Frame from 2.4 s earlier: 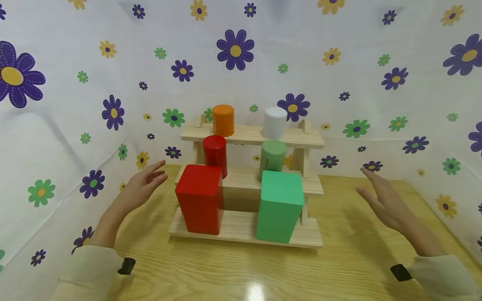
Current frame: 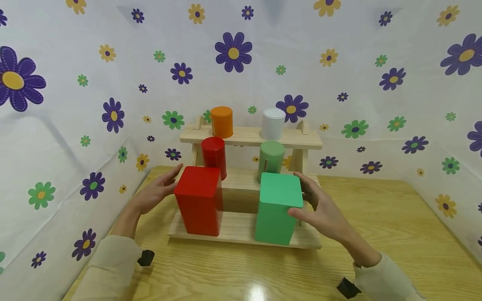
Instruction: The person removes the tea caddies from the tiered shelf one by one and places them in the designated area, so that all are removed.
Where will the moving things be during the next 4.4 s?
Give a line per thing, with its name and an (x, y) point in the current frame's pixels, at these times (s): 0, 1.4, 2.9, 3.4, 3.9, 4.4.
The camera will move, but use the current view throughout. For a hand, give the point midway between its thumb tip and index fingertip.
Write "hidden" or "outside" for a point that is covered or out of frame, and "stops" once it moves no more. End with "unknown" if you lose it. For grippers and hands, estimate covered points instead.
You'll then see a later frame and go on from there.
green rectangular tea caddy: (279, 207) (337, 215) (376, 222) (361, 201) (348, 183) (338, 170)
right hand: (292, 188) (353, 195) (393, 201) (376, 183) (361, 165) (349, 153)

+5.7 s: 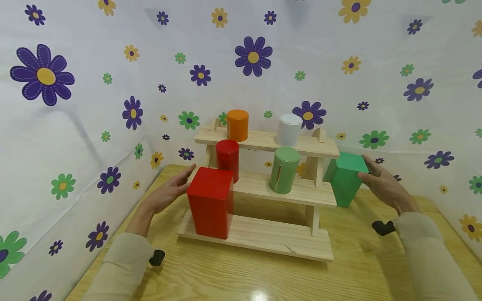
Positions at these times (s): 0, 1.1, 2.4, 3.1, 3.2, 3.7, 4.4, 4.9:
right hand: (357, 164) (372, 184) (383, 216) (352, 217) (348, 217) (317, 215) (276, 205) (252, 197)

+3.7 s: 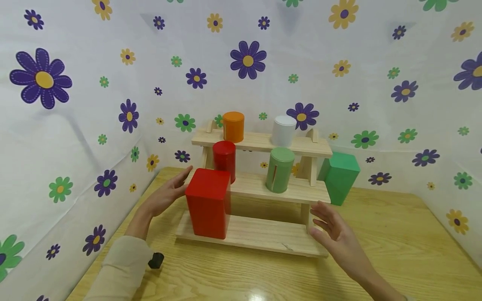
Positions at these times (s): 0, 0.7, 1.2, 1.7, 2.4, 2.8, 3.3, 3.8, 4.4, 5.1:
red rectangular tea caddy: (209, 202) (209, 202) (209, 202) (209, 202) (209, 202) (215, 205) (234, 214) (266, 219) (305, 219) (356, 222)
right hand: (312, 212) (272, 203) (249, 196) (230, 189) (219, 186) (227, 188) (247, 195) (278, 199) (320, 200) (374, 203)

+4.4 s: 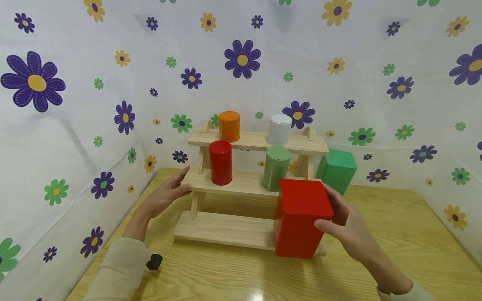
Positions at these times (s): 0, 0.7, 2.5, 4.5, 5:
red rectangular tea caddy: (302, 217) (352, 220) hidden hidden (364, 178)
right hand: (315, 198) (370, 200) unknown

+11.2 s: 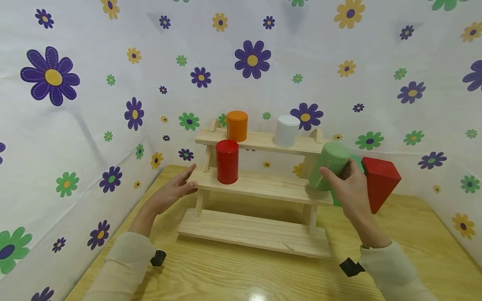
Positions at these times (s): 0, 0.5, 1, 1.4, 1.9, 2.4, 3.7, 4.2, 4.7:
light green cylindrical tea caddy: (329, 166) (363, 170) (378, 174) (374, 174) (360, 185) (350, 199) (346, 207) stops
right hand: (327, 162) (360, 164) (376, 168) (371, 168) (358, 179) (345, 193) (344, 194) (359, 180) (361, 173)

